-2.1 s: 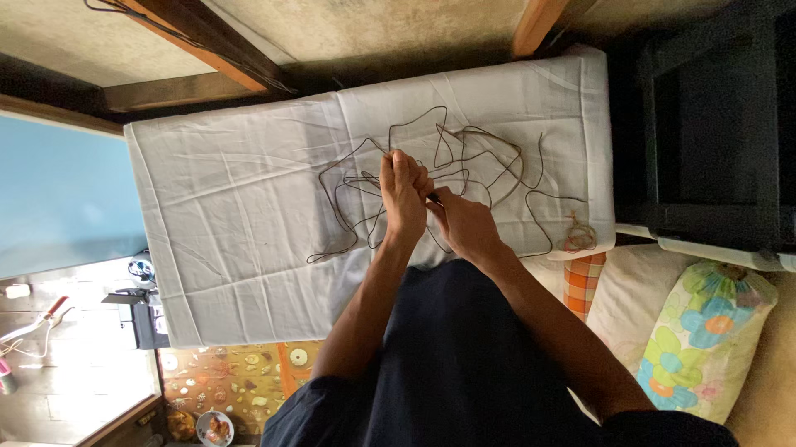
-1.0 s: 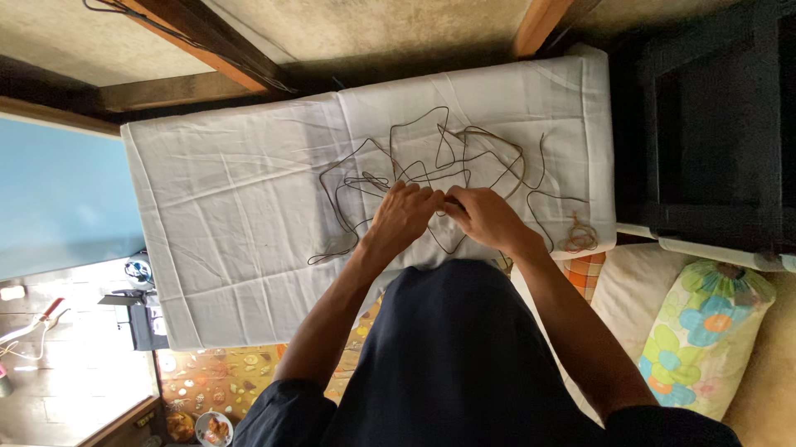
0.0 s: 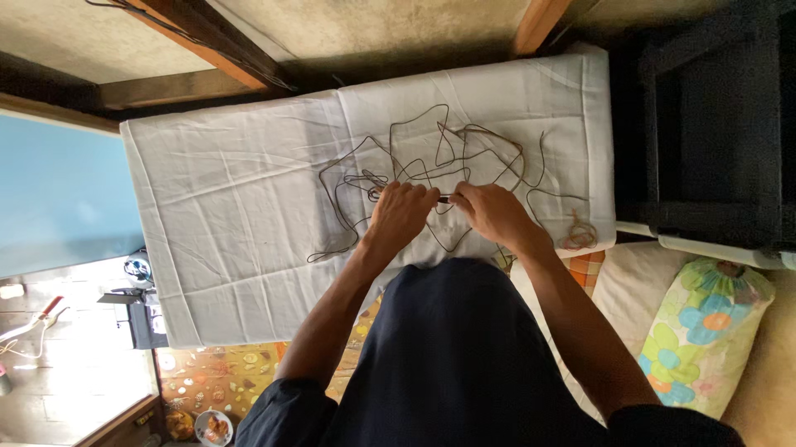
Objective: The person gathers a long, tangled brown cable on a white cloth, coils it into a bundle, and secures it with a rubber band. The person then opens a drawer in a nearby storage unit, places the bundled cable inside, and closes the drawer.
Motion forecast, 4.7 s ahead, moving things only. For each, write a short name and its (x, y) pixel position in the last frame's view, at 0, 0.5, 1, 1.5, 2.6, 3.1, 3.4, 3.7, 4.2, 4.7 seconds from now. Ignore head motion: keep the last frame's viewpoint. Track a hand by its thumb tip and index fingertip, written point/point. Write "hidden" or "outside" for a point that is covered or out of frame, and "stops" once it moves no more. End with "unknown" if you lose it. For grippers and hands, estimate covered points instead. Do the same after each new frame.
brown cable bundle: (437, 199) (434, 201) (413, 186) (429, 196) (407, 179) (433, 194) (439, 193) (438, 183) (448, 176) (454, 174)
left hand: (424, 202)/(430, 201) (420, 203)/(428, 202) (408, 186)/(405, 190) (421, 199)/(422, 197) (401, 180)/(396, 182) (427, 194)/(427, 193) (438, 195)/(427, 197) (439, 188)/(426, 192) (449, 181)/(447, 194) (453, 178)/(453, 187)
right hand: (450, 198)/(461, 200) (451, 204)/(456, 209) (476, 187)/(483, 202) (457, 194)/(462, 203) (482, 187)/(490, 205) (462, 192)/(466, 204) (458, 189)/(467, 206) (471, 170)/(464, 193) (470, 174)/(459, 173) (467, 172)/(464, 171)

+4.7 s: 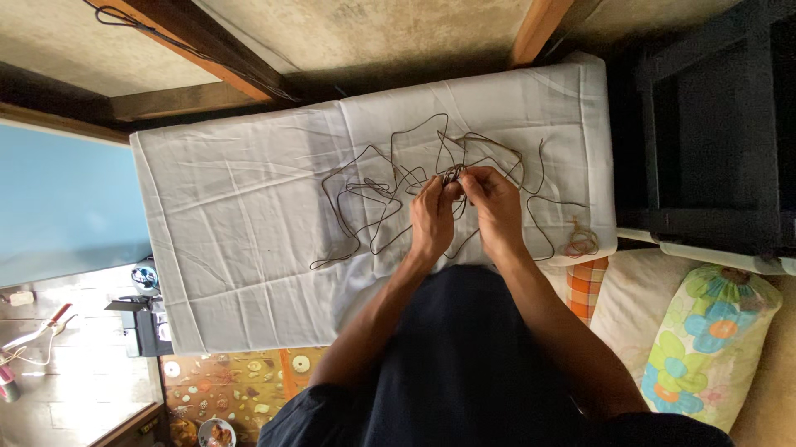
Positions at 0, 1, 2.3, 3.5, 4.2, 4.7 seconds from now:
brown cable bundle: (451, 179) (448, 181) (456, 181) (457, 186) (442, 195) (429, 198)
left hand: (450, 182)/(451, 191) (448, 180)/(461, 188) (455, 154)/(461, 166) (433, 140)/(444, 155) (437, 196)/(446, 198) (446, 202)/(436, 196)
right hand: (464, 176)/(461, 175) (457, 181)/(456, 169) (466, 201)/(467, 206) (469, 195)/(461, 211) (453, 195)/(450, 213) (440, 197)/(440, 202)

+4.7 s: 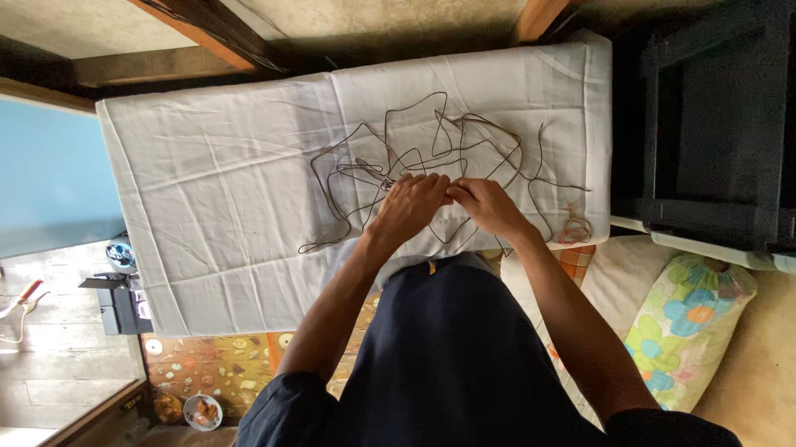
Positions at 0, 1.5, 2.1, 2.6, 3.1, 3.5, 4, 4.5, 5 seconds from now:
brown cable bundle: (435, 191) (444, 191) (415, 170) (442, 186) (441, 186) (434, 168) (439, 151) (424, 150) (431, 155)
left hand: (454, 198)/(443, 190) (434, 193)/(441, 191) (412, 171)/(406, 172) (437, 189)/(439, 185) (435, 188)/(436, 185) (431, 170)/(421, 174) (436, 151)/(438, 168) (419, 143)/(430, 162) (428, 148)/(444, 166)
right hand: (447, 191)/(446, 195) (459, 191)/(463, 199) (483, 178)/(486, 197) (457, 184)/(463, 194) (455, 183)/(462, 195) (484, 158)/(476, 179) (486, 154)/(467, 167) (483, 165)/(467, 177) (480, 168)/(467, 189)

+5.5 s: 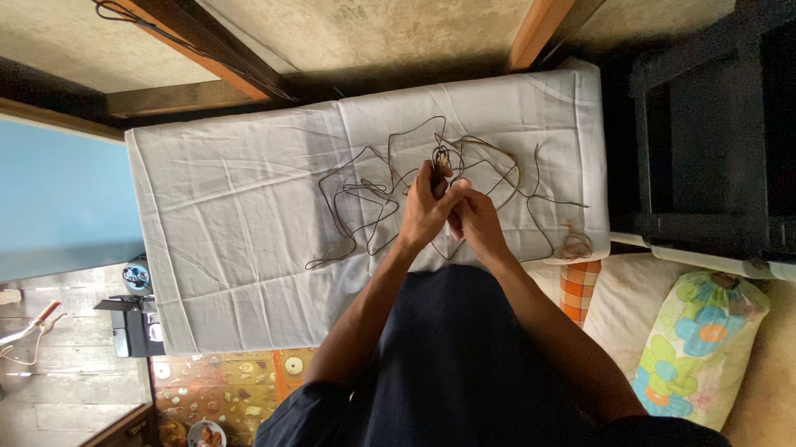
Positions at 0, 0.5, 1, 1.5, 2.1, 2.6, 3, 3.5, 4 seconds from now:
brown cable bundle: (439, 178) (444, 175) (448, 196) (446, 174) (454, 175) (458, 176) (459, 178) (459, 178) (456, 184)
left hand: (465, 182)/(446, 179) (439, 178)/(436, 179) (448, 196)/(439, 195) (440, 175)/(441, 188) (448, 177)/(454, 188) (454, 177)/(466, 197) (455, 180)/(468, 199) (455, 182)/(455, 203) (454, 183)/(457, 202)
right hand: (456, 189)/(446, 207) (485, 164)/(468, 185) (464, 187)/(471, 206) (475, 172)/(461, 176) (465, 173)/(462, 174) (463, 188)/(453, 162) (460, 182)/(455, 166) (458, 184)/(453, 164) (458, 183)/(458, 173)

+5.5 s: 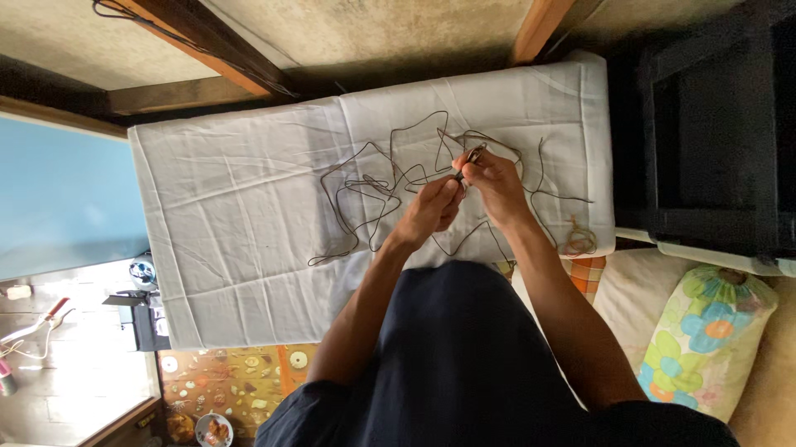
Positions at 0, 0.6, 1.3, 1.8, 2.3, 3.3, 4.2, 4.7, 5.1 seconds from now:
brown cable bundle: (461, 176) (466, 173) (477, 169) (434, 179) (426, 185) (420, 181) (423, 180) (432, 180) (436, 173)
left hand: (453, 181)/(457, 201) (453, 184)/(458, 207) (446, 195)/(458, 210) (430, 160)/(443, 166) (417, 156)/(429, 169) (404, 146)/(416, 158) (401, 147)/(423, 161) (405, 156)/(434, 153) (435, 178)/(451, 195)
right hand: (468, 168)/(460, 166) (469, 165)/(462, 169) (471, 159)/(463, 174) (439, 187)/(437, 201) (442, 186)/(447, 213) (436, 202)/(424, 208) (436, 202)/(436, 200) (442, 198)/(440, 212) (442, 204)/(438, 219)

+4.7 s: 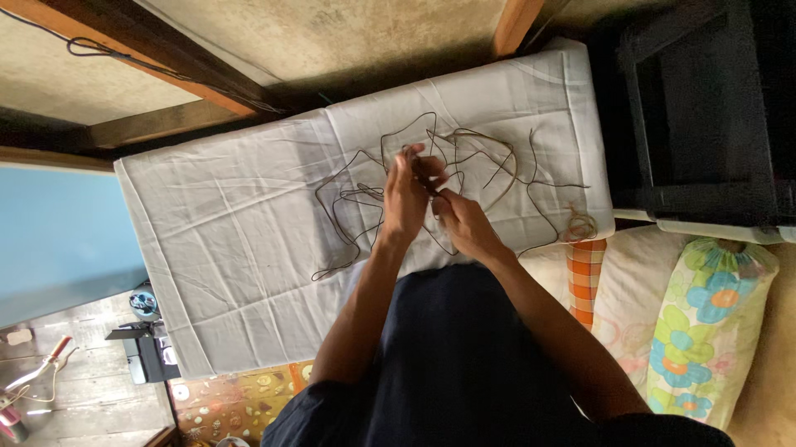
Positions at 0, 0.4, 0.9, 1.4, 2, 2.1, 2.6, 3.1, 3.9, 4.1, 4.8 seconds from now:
brown cable bundle: (423, 181) (426, 174) (446, 194) (444, 192) (491, 201) (502, 202) (545, 204) (572, 193) (571, 195) (570, 196) (555, 197)
left hand: (394, 160)/(422, 154) (426, 179)/(444, 194) (439, 206)/(443, 197) (442, 197)/(442, 200) (480, 205)/(479, 215) (492, 207)/(493, 215) (536, 209)/(532, 215) (563, 201)/(561, 202) (563, 202)/(557, 211) (561, 205)/(558, 211) (548, 202)/(543, 214)
right hand: (435, 198)/(435, 212) (436, 204)/(434, 220) (432, 198)/(439, 171) (449, 194)/(448, 188) (501, 195)/(499, 194) (512, 195)/(512, 195) (579, 193)/(567, 192) (585, 221)/(587, 223) (576, 224)/(580, 224) (575, 227)/(581, 224) (598, 213)/(598, 213)

